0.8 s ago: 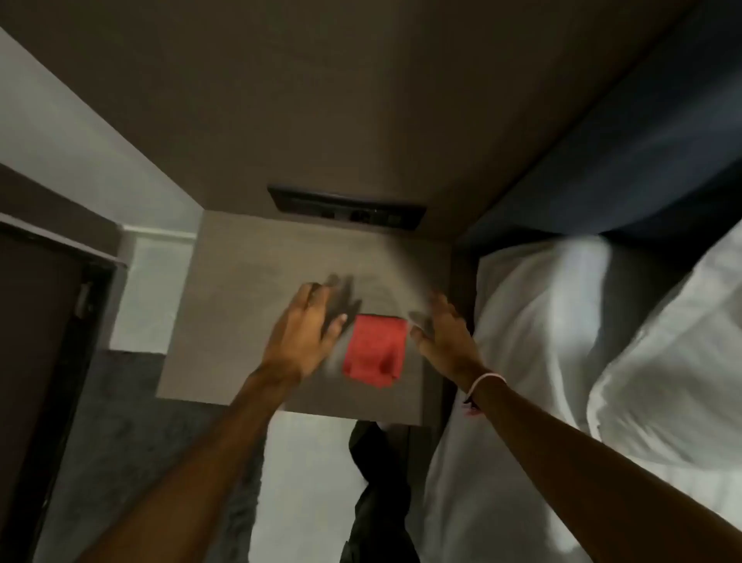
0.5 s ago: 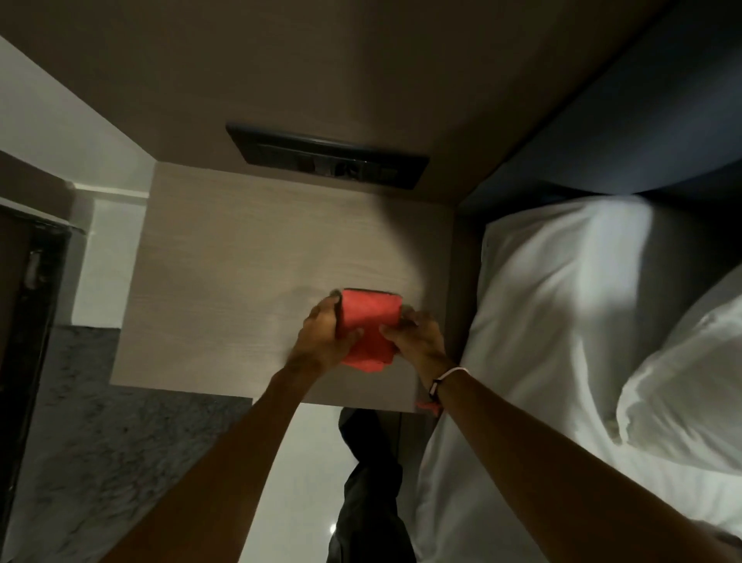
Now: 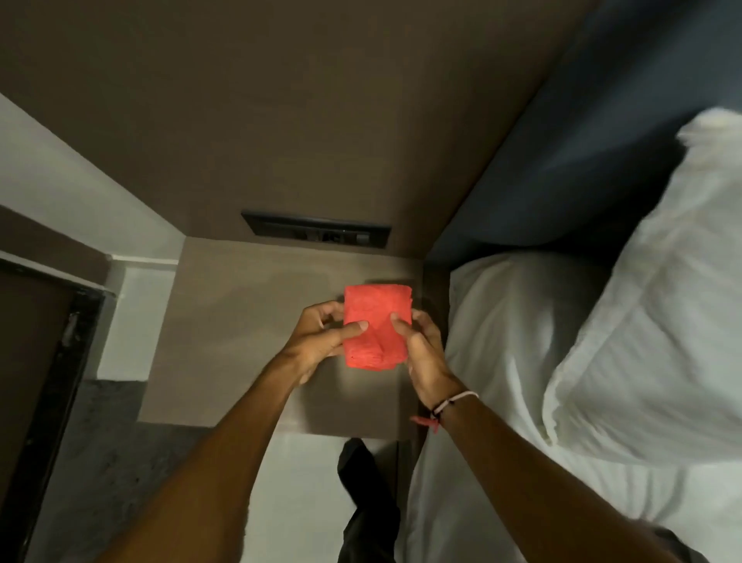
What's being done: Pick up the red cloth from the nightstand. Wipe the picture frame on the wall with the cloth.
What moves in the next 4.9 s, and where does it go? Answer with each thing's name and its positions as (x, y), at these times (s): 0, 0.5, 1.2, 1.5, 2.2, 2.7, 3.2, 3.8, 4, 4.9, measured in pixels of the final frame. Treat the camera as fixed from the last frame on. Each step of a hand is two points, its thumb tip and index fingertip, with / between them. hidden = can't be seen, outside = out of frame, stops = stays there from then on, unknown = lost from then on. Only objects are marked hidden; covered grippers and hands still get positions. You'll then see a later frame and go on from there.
folded red cloth: (378, 326) outside hidden hidden hidden hidden hidden hidden hidden hidden
left hand: (364, 330)/(359, 320) outside unknown
right hand: (392, 320)/(394, 320) outside unknown

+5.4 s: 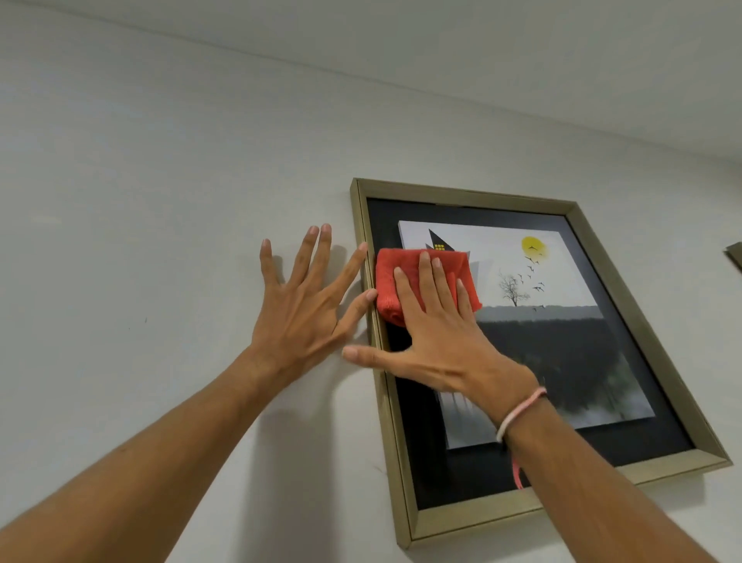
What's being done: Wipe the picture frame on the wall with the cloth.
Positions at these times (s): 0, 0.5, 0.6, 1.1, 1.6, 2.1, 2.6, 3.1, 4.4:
folded red cloth: (425, 284) (420, 269) (418, 262) (427, 294) (459, 417) (478, 481) (509, 508) (592, 494) (467, 518)
left hand: (370, 300)/(360, 240) (369, 295)/(357, 235) (366, 292)/(357, 235) (367, 294)/(356, 235) (371, 299)/(358, 241) (385, 343)/(365, 275) (394, 383)/(369, 302) (396, 383)/(368, 300) (384, 377)/(358, 307)
right hand: (351, 354)/(402, 261) (346, 320)/(398, 239) (347, 316)/(395, 238) (351, 353)/(406, 257) (366, 538)/(419, 374) outside/(443, 436) outside/(470, 459) outside/(542, 455) (471, 540)/(434, 488)

